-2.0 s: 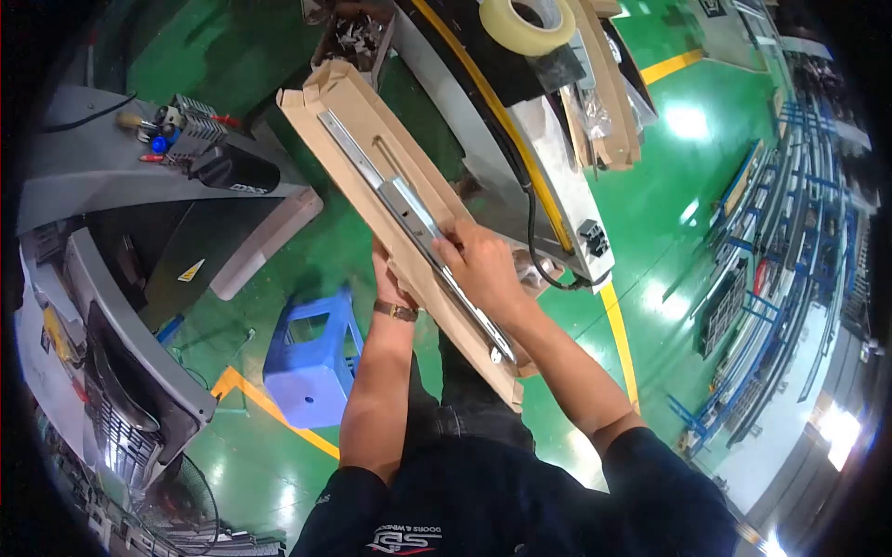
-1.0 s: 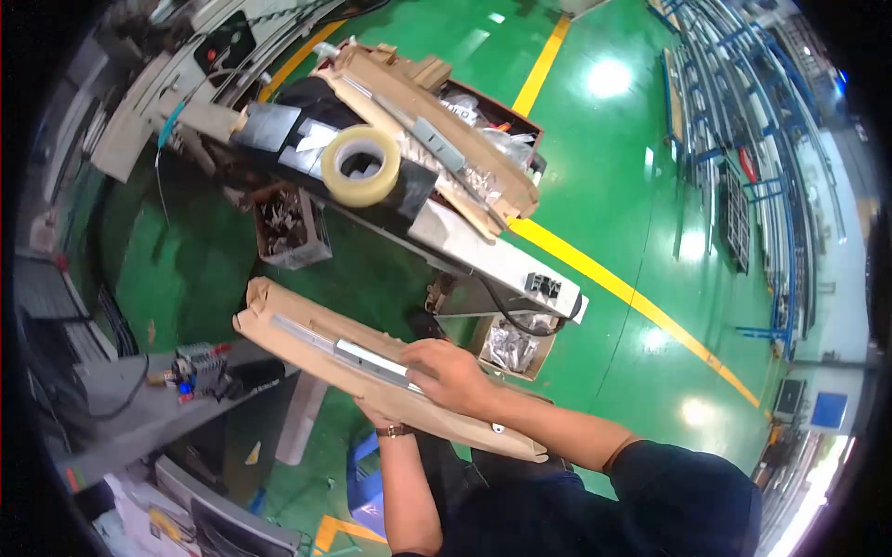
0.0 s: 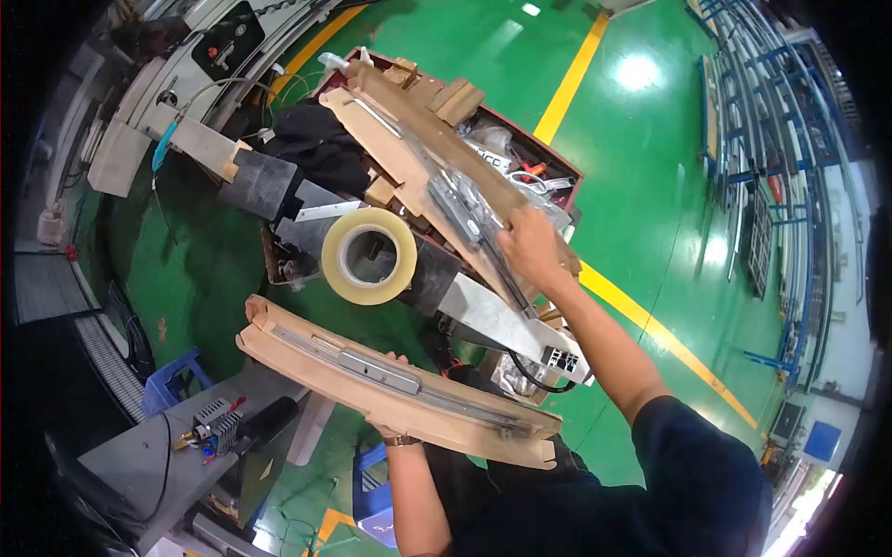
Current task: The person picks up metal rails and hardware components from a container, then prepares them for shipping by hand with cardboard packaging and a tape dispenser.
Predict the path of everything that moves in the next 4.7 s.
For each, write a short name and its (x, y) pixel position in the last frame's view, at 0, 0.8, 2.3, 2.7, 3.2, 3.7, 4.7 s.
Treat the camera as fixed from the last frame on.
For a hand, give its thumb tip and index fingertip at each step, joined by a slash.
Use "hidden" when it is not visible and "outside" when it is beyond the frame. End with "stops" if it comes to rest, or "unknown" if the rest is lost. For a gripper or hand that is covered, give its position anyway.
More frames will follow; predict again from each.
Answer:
long brown cardboard box: (393, 384) (393, 394) (388, 390) (391, 389) (393, 388) (392, 389) (380, 411)
metal rail with grey housing: (382, 373) (388, 385) (383, 383) (386, 382) (387, 380) (387, 383) (378, 397)
clear plastic bag of hardware: (477, 212) (484, 214) (489, 250) (442, 222) (444, 216) (460, 222) (355, 462)
left hand: (355, 384)/(376, 356) (358, 394)/(378, 366) (353, 394)/(376, 365) (357, 392)/(380, 365) (357, 389)/(378, 363) (356, 392)/(378, 366) (361, 412)/(377, 386)
right hand: (505, 227)/(513, 223) (512, 191)/(513, 180) (503, 203)/(494, 205) (465, 200)/(455, 177) (448, 184)/(448, 173) (496, 193)/(502, 195) (376, 420)/(367, 387)

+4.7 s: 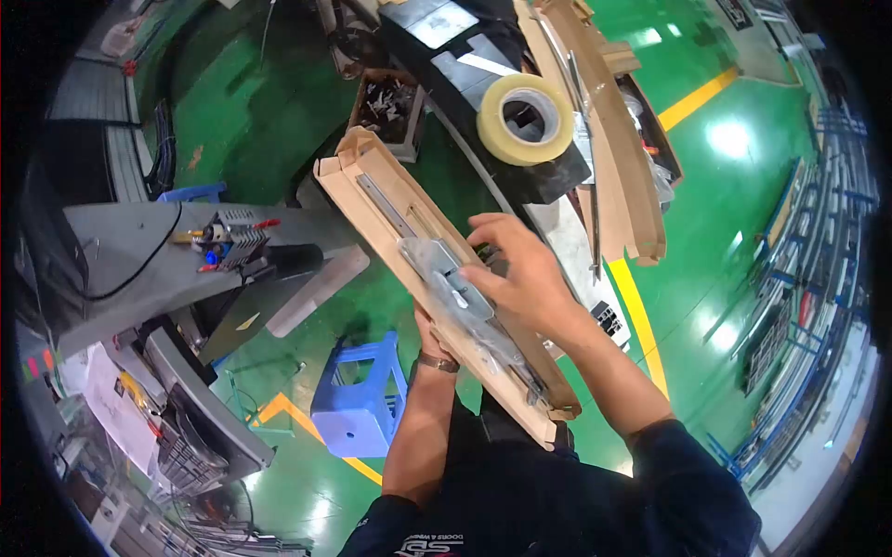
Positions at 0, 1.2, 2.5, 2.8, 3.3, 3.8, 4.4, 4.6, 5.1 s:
long brown cardboard box: (435, 285) (434, 302) (429, 294) (421, 297) (411, 282) (420, 288) (419, 291) (402, 302) (389, 298)
metal rail with grey housing: (440, 270) (437, 295) (434, 286) (422, 280) (408, 265) (408, 267) (396, 248) (369, 241) (329, 240)
clear plastic bag of hardware: (457, 295) (477, 282) (491, 259) (492, 298) (497, 334) (490, 352) (476, 359) (474, 371) (474, 401)
left hand: (415, 278)/(443, 259) (389, 291)/(425, 273) (396, 286)/(432, 264) (377, 283)/(409, 258) (363, 271)/(394, 247) (361, 262)/(403, 249) (372, 285)/(421, 259) (341, 284)/(397, 242) (293, 299)/(352, 224)
right hand: (467, 273)/(477, 232) (512, 306)/(506, 302) (498, 282)/(518, 278) (509, 314)/(532, 303) (508, 354)/(528, 351) (489, 357)/(483, 311) (490, 374)/(486, 322) (509, 414)/(509, 344) (551, 499)/(546, 488)

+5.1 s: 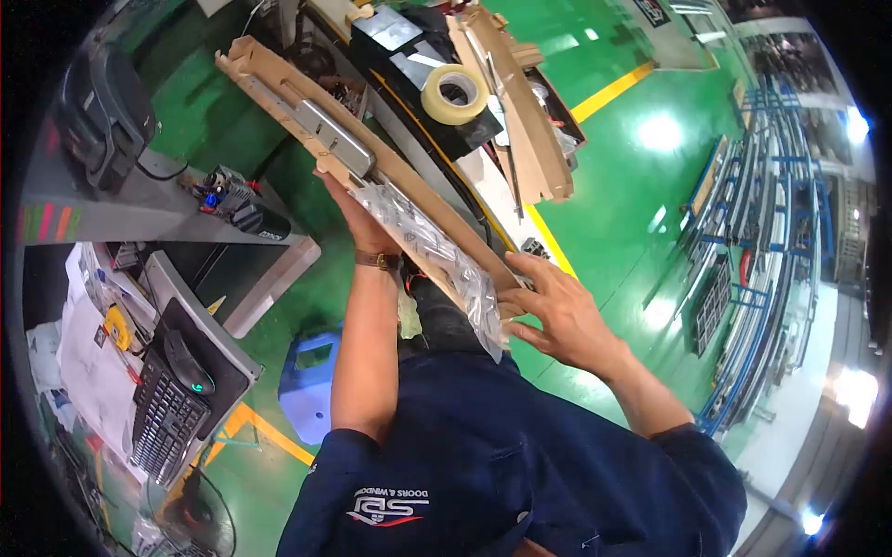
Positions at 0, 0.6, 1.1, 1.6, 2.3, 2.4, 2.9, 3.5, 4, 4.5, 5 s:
long brown cardboard box: (376, 181) (398, 178) (403, 180) (384, 198) (368, 208) (372, 206) (378, 214) (373, 216) (368, 199) (375, 195) (367, 198)
metal rail with grey housing: (340, 142) (383, 137) (392, 139) (357, 140) (345, 150) (350, 150) (359, 156) (355, 163) (354, 158) (361, 153) hidden
clear plastic bag of hardware: (439, 258) (429, 304) (441, 313) (430, 310) (439, 306) (442, 305) (456, 339) (450, 319) (452, 324) (452, 320) (438, 290)
left hand: (316, 173)/(351, 140) (344, 182)/(402, 157) (362, 190)/(419, 176) (327, 176)/(398, 166) (323, 199)/(363, 183) (325, 200)/(363, 181) (329, 207)/(376, 173) (319, 206)/(370, 169) (321, 203)/(370, 164) (327, 199)/(373, 170) (343, 188)/(363, 174)
right hand: (518, 321)/(510, 302) (516, 286)/(518, 243) (363, 77)/(364, 32) (414, 230)/(413, 152) (462, 300)/(461, 254) (460, 303)/(465, 251) (399, 256)/(413, 180) (369, 224)/(402, 185) (375, 218)/(397, 168) (376, 211)/(397, 165) (401, 253)/(417, 175)

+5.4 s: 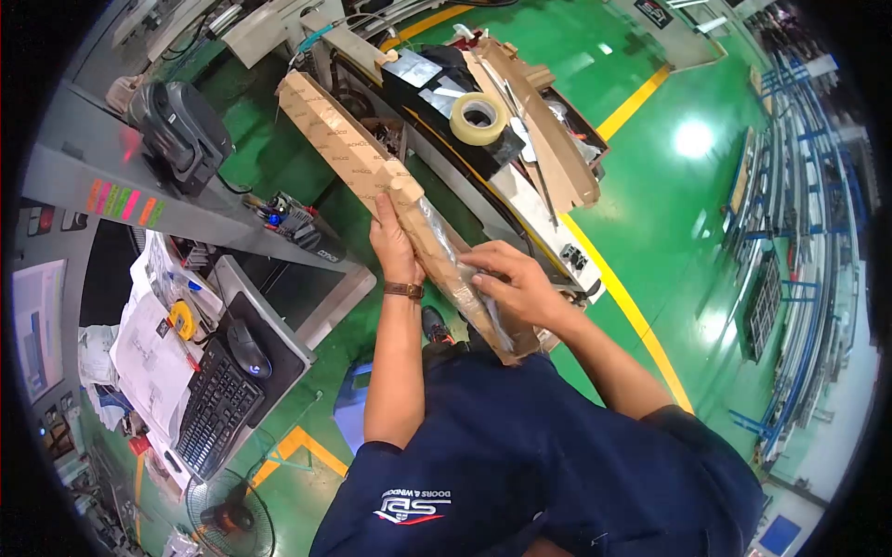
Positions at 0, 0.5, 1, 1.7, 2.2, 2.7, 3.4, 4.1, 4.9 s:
long brown cardboard box: (404, 209) (398, 220) (422, 223) (420, 221) (437, 225) (429, 245) (416, 229) (436, 239) (449, 245)
metal rail with grey housing: hidden hidden hidden hidden hidden (395, 195) (388, 171) (408, 195) (461, 237)
clear plastic bag of hardware: (460, 265) (449, 268) (470, 270) (481, 280) (470, 293) (458, 306) (485, 294) (528, 299) (477, 322)
left hand: (376, 196)/(397, 191) (359, 200)/(387, 196) (390, 202)/(415, 198) (386, 196)/(401, 190) (434, 208)/(425, 198) (376, 213)/(423, 208) (366, 216)/(398, 182) (355, 230)/(390, 187) (405, 243)/(458, 219)
right hand: (478, 285)/(463, 254) (491, 327)/(480, 301) (481, 298)/(469, 278) (512, 330)/(523, 322) (519, 360)/(530, 343) (534, 377)/(525, 355) (529, 341)/(538, 323) (558, 320)/(573, 312) (509, 284)/(511, 264)

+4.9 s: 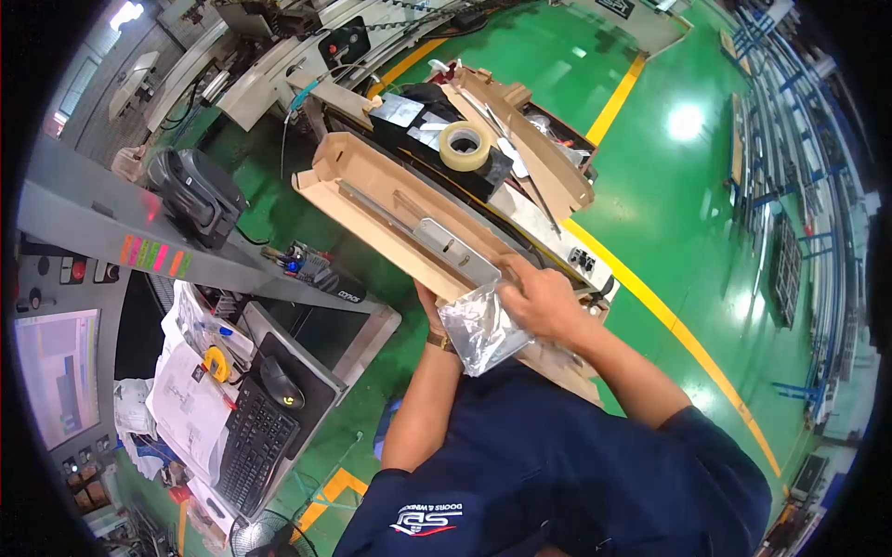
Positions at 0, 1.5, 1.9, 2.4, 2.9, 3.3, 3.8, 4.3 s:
long brown cardboard box: (453, 265) (458, 274) (459, 265) (462, 268) (464, 268) (465, 269) (472, 281) (470, 267)
clear plastic bag of hardware: (485, 327) (493, 337) (475, 323) (469, 322) (489, 323) (482, 334) (490, 337) (505, 347)
left hand: (412, 268)/(458, 240) (417, 262)/(453, 240) (438, 260)/(482, 242) (445, 263)/(491, 249) (453, 259)/(500, 247) (446, 263)/(491, 250) (432, 264)/(473, 247) (430, 259)/(462, 237)
right hand: (507, 287)/(508, 269) (488, 286)/(496, 274) (467, 274)/(488, 267) (462, 274)/(485, 269) (478, 278)/(490, 283) (474, 286)/(493, 285) (471, 293)/(482, 262) (512, 307)/(524, 298)

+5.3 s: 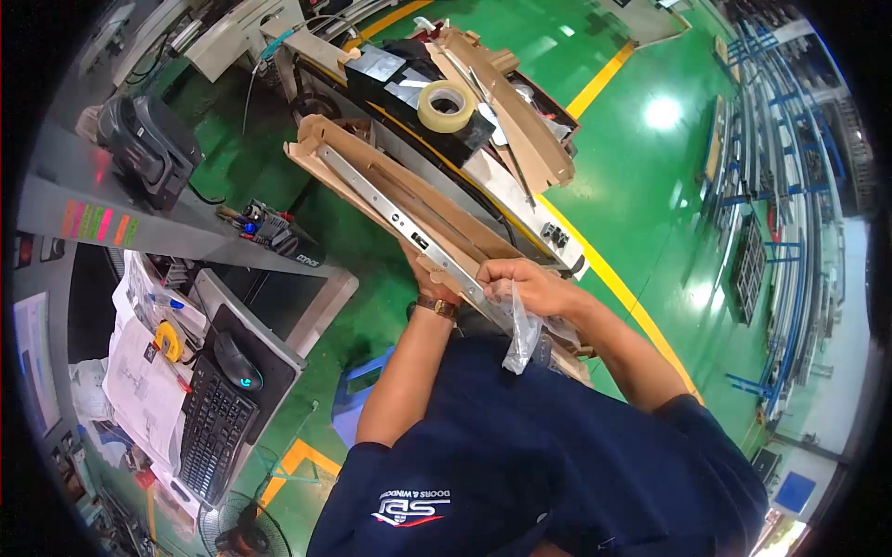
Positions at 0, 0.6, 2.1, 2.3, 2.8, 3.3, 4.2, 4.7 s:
long brown cardboard box: (443, 244) (438, 248) (434, 253) (436, 262) (427, 251) (443, 228) stops
metal rail with grey housing: (422, 244) (416, 242) (413, 242) (413, 254) (423, 258) (429, 254) (443, 244) (388, 167)
clear plastic bag of hardware: (519, 323) (492, 285) hidden hidden hidden hidden hidden hidden
left hand: (399, 228)/(435, 209) (393, 232)/(427, 208) (380, 235)/(423, 227) (360, 243)/(407, 234) (342, 229)/(394, 225) (403, 191)/(413, 186) (381, 179)/(407, 179) (401, 204)/(435, 194)
right hand: (491, 294)/(486, 296) (525, 271)/(517, 249) (500, 303)/(496, 278) (536, 317)/(528, 291) (551, 340)/(551, 290) (552, 321)/(547, 291) (575, 329)/(544, 298) (478, 240)/(460, 198)

